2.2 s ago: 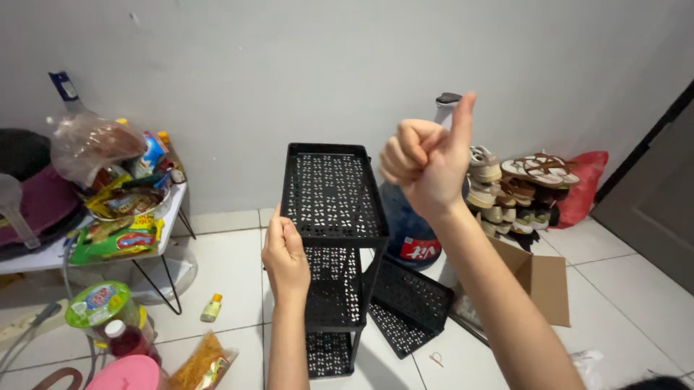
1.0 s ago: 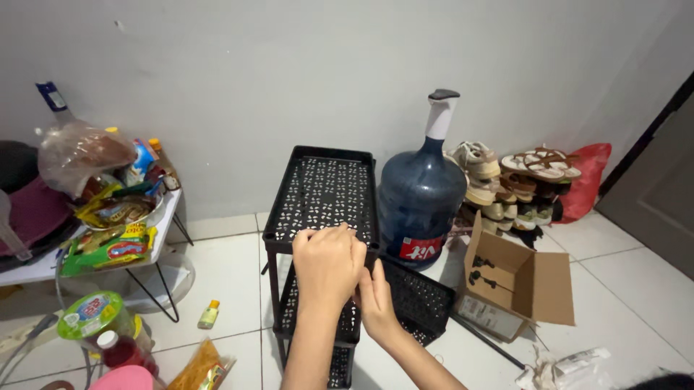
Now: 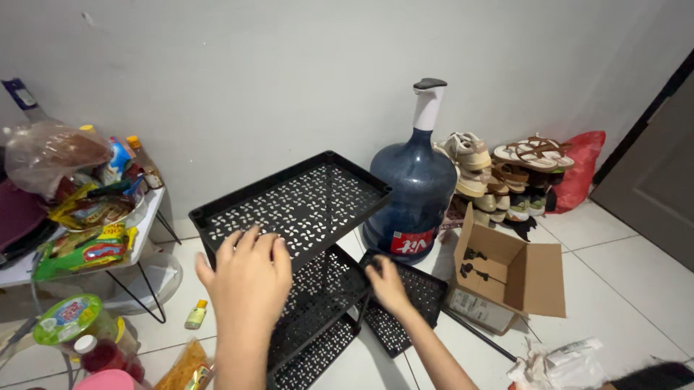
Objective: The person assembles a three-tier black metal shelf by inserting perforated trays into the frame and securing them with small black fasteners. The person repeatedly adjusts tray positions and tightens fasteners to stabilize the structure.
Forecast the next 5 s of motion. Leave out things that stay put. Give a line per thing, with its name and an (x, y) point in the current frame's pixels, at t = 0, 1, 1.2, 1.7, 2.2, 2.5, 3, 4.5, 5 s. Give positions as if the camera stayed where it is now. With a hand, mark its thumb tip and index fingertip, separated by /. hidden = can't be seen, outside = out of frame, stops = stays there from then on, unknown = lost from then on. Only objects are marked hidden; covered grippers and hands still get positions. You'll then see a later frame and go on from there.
black three-tier shelf with perforated trays: (298, 265) (289, 252) (289, 252) (289, 252) (289, 252) (289, 252) (289, 252) (290, 272) (295, 270)
black support rod: (480, 336) (480, 336) (480, 336) (480, 336) (480, 336) (443, 330) (445, 315) (382, 345) (381, 341)
left hand: (277, 243)/(272, 237) (301, 270)/(297, 258) (314, 327)/(311, 315) (308, 359)/(305, 343) (400, 368)/(397, 341) (408, 366)/(401, 333) (403, 326)/(407, 305) (341, 318)/(347, 308) (340, 323)/(348, 315)
right hand: (370, 265)/(376, 257) (327, 377)/(326, 375) (319, 369)/(318, 361) (330, 374)/(330, 353) (434, 336)/(441, 331) (419, 346)/(422, 326) (426, 325)/(431, 317) (356, 327)/(353, 316) (358, 325)/(353, 321)

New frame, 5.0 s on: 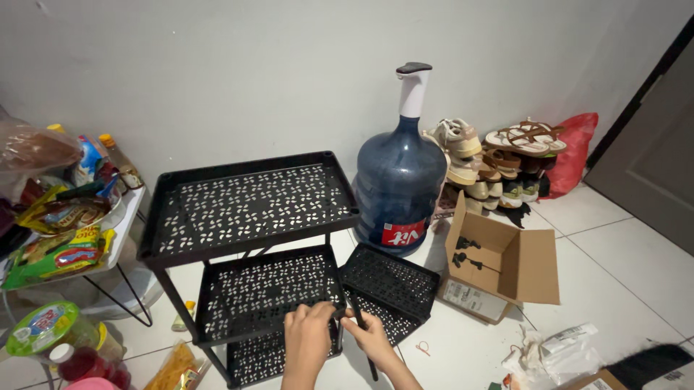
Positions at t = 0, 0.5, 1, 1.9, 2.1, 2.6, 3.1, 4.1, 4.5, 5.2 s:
black three-tier shelf with perforated trays: (260, 268) (262, 266) (261, 265) (259, 265) (261, 265) (264, 267) (261, 261) (268, 275) stops
black support rod: (363, 337) (378, 343) (369, 381) (359, 370) (359, 370) (359, 370) (359, 370) (359, 370) (359, 370) (370, 373)
left hand: (323, 319)/(331, 310) (322, 326)/(330, 310) (305, 327)/(309, 297) (293, 325)/(297, 298) (294, 325)/(297, 299) (295, 325)/(298, 297) (293, 320)/(298, 294) (290, 310)/(284, 298) (294, 319)/(283, 292) (291, 310)/(278, 289)
right hand: (344, 320)/(340, 315) (361, 333)/(362, 319) (366, 348)/(370, 329) (298, 260)/(308, 234) (295, 275)/(311, 243) (298, 274)/(315, 243) (341, 270)/(349, 253) (358, 287)/(349, 293) (345, 264)/(346, 254) (365, 366)/(364, 358)

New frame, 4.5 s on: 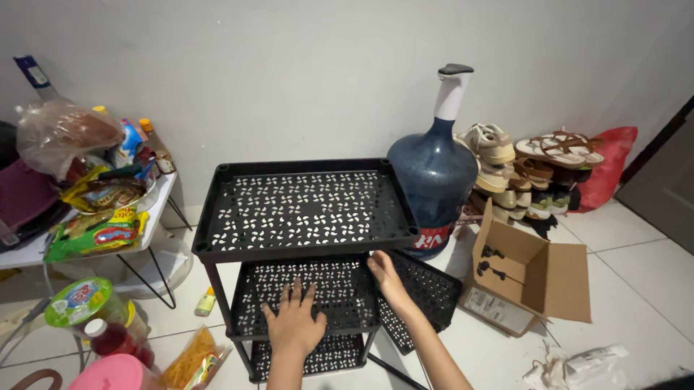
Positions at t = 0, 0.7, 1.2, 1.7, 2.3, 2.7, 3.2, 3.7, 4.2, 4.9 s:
black three-tier shelf with perforated trays: (306, 268) (304, 266) (310, 270) (308, 273) (305, 272) (304, 273) (304, 274) (301, 269) (296, 275) (295, 278)
black support rod: (397, 373) (393, 374) (427, 288) (442, 295) (405, 298) (398, 289) (395, 289) (389, 297) stops
left hand: (320, 314)/(310, 286) (319, 304)/(306, 282) (409, 331)/(403, 328) (371, 272)/(380, 230) (356, 253)/(369, 228) (348, 249)/(364, 227) (349, 251)/(365, 228) (345, 248)/(354, 226) (330, 248)/(332, 234) (327, 250)/(332, 229)
right hand: (372, 262)/(372, 252) (383, 366)/(383, 357) (417, 267)/(420, 259) (422, 237)/(428, 269) (400, 246)/(405, 277) (385, 241)/(390, 271) (381, 240)/(385, 270) (410, 234)/(394, 222) (337, 190)/(359, 135) (387, 311)/(394, 283)

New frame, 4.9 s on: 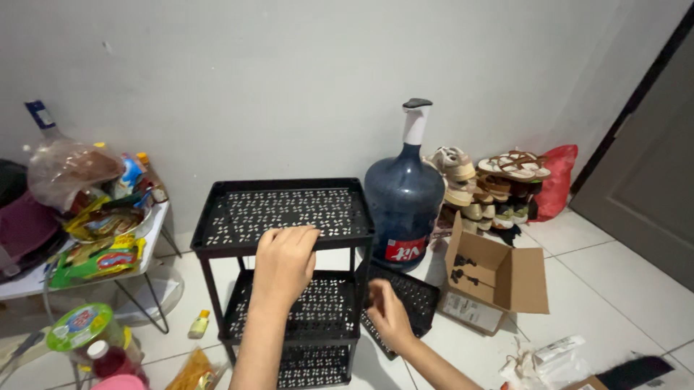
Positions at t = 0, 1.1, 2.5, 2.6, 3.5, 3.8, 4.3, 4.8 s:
black three-tier shelf with perforated trays: (287, 278) (288, 281) (296, 265) stops
black support rod: (362, 290) (362, 290) (362, 290) (362, 290) (362, 290) (362, 290) (315, 307) (323, 307)
left hand: (313, 250)/(317, 233) (322, 346)/(341, 309) (289, 332)/(304, 294) (283, 329)/(296, 289) (267, 325)/(272, 319) (252, 305)/(229, 304) (312, 256)/(314, 252) (316, 254)/(316, 250)
right hand: (368, 306)/(373, 284) (348, 357)/(352, 358) (353, 284)/(353, 289) (355, 287)/(350, 291) (351, 261)/(352, 272) (360, 272)/(378, 251) (311, 290)/(309, 265) (312, 283)/(305, 287)

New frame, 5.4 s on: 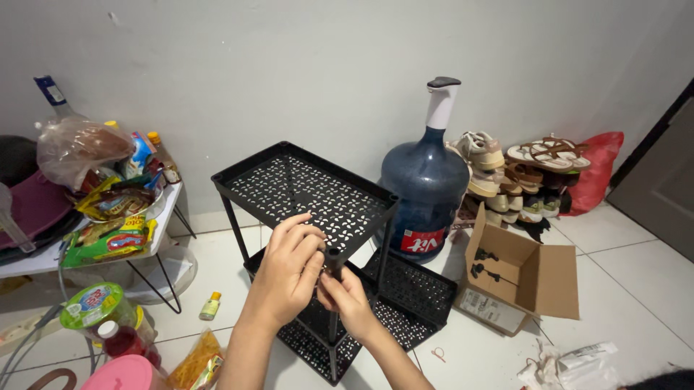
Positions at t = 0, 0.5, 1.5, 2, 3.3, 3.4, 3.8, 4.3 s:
black three-tier shelf with perforated trays: (307, 260) (305, 260) (305, 256) (310, 255) (314, 260) (313, 258) (317, 256) (320, 255)
black support rod: (334, 307) (332, 305) (326, 299) (327, 305) (329, 303) (328, 299) (328, 298) (322, 298)
left hand: (321, 254)/(322, 249) (323, 252)/(323, 245) (333, 288)/(334, 274) (335, 293)/(336, 280) (337, 293)/(338, 279) (337, 295)/(336, 281) (334, 293)/(334, 281) (326, 289)/(331, 286)
right hand: (326, 273)/(320, 281) (330, 275)/(324, 268) (257, 252)/(271, 208) (278, 249)/(276, 224) (245, 242)/(259, 179) (248, 226)/(266, 164) (264, 224)/(277, 171) (405, 194)/(387, 205)

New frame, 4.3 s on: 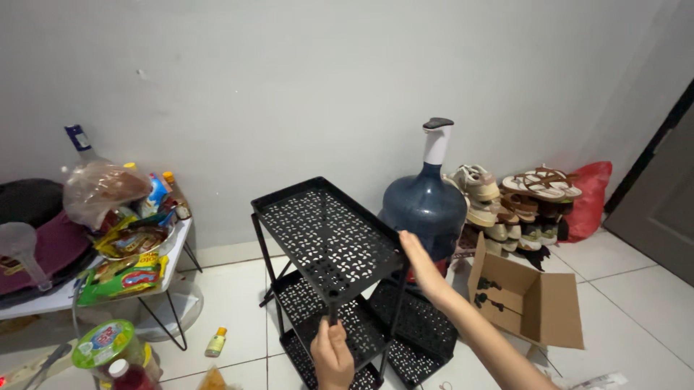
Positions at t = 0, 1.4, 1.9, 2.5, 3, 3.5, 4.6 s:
black three-tier shelf with perforated trays: (330, 290) (349, 290) (351, 289) (350, 288) (349, 291) (354, 289) (337, 295)
black support rod: (333, 334) hidden hidden hidden hidden hidden (317, 333)
left hand: (335, 324)/(340, 321) (390, 276)/(400, 248) (378, 283)/(397, 253) (376, 281)/(394, 258) (376, 281)/(391, 259) (327, 250)/(319, 227) (301, 344)/(316, 341)
right hand: (409, 230)/(391, 240) (418, 232)/(393, 260) (406, 235)/(389, 274) (395, 246)/(397, 275) (395, 245)/(390, 273) (421, 229)/(391, 239) (292, 341)/(309, 360)

